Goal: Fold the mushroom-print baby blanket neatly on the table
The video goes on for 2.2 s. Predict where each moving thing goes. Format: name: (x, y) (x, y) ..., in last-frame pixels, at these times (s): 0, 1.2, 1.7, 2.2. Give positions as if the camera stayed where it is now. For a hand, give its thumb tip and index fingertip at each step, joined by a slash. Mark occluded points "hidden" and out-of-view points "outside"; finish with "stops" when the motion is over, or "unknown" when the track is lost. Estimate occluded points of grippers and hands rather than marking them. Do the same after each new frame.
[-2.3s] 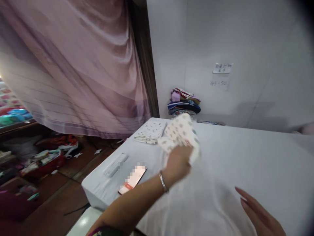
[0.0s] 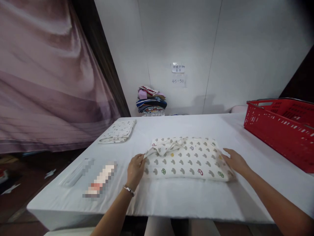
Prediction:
cream mushroom-print baby blanket: (187, 159) (204, 155) (208, 149) (197, 163)
left hand: (145, 159)/(147, 158) (142, 112)/(144, 112) (118, 141)/(122, 138) (137, 159)/(145, 161)
right hand: (221, 155)/(221, 151) (261, 149)/(254, 144) unknown

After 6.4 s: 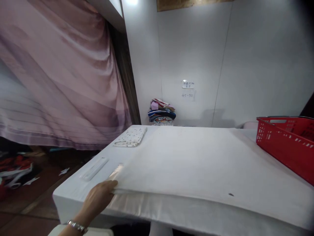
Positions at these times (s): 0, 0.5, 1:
cream mushroom-print baby blanket: (201, 167) (203, 179) (191, 175)
left hand: (109, 194)/(117, 190) (110, 212)/(119, 207) (179, 205)/(183, 195)

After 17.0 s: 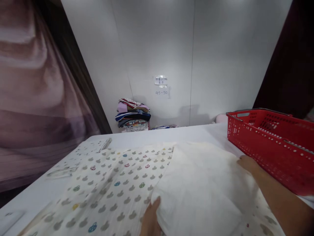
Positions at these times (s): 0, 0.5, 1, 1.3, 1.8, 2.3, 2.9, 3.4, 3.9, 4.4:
cream mushroom-print baby blanket: (157, 187) (147, 209) (141, 211) (138, 213) (129, 224) (123, 232) (129, 215) (142, 215) (140, 209) (146, 215)
left hand: (158, 195)/(157, 196) (159, 210)/(166, 202) (175, 225)/(177, 219) (156, 223)/(162, 214) outside outside (171, 217)/(177, 208) (183, 175)/(182, 164) (171, 177)/(173, 176) (171, 174)/(174, 164)
right hand: (239, 160)/(238, 160) outside (158, 235)/(156, 233) (201, 193)/(199, 187) outside/(167, 225) outside/(166, 235) (209, 221)/(199, 195) (259, 183)/(238, 166) (295, 171)/(271, 156) (310, 196)/(285, 180)

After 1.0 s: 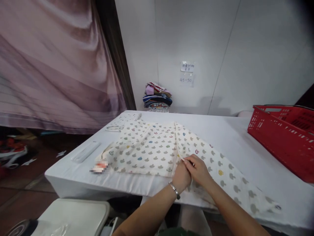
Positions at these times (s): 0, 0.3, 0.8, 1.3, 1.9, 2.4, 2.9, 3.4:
left hand: (193, 165)/(195, 163) (182, 158)/(185, 157) (190, 166)/(192, 163) (196, 177)/(198, 164) (194, 156)/(198, 153) (202, 141)/(202, 134) (193, 140)/(194, 140) (193, 138)/(196, 133)
right hand: (184, 163)/(182, 163) (217, 147)/(215, 146) (192, 162)/(191, 158) (196, 177)/(193, 158) (220, 159)/(215, 149) (264, 137)/(252, 129) (296, 136)/(282, 129) (300, 149)/(287, 142)

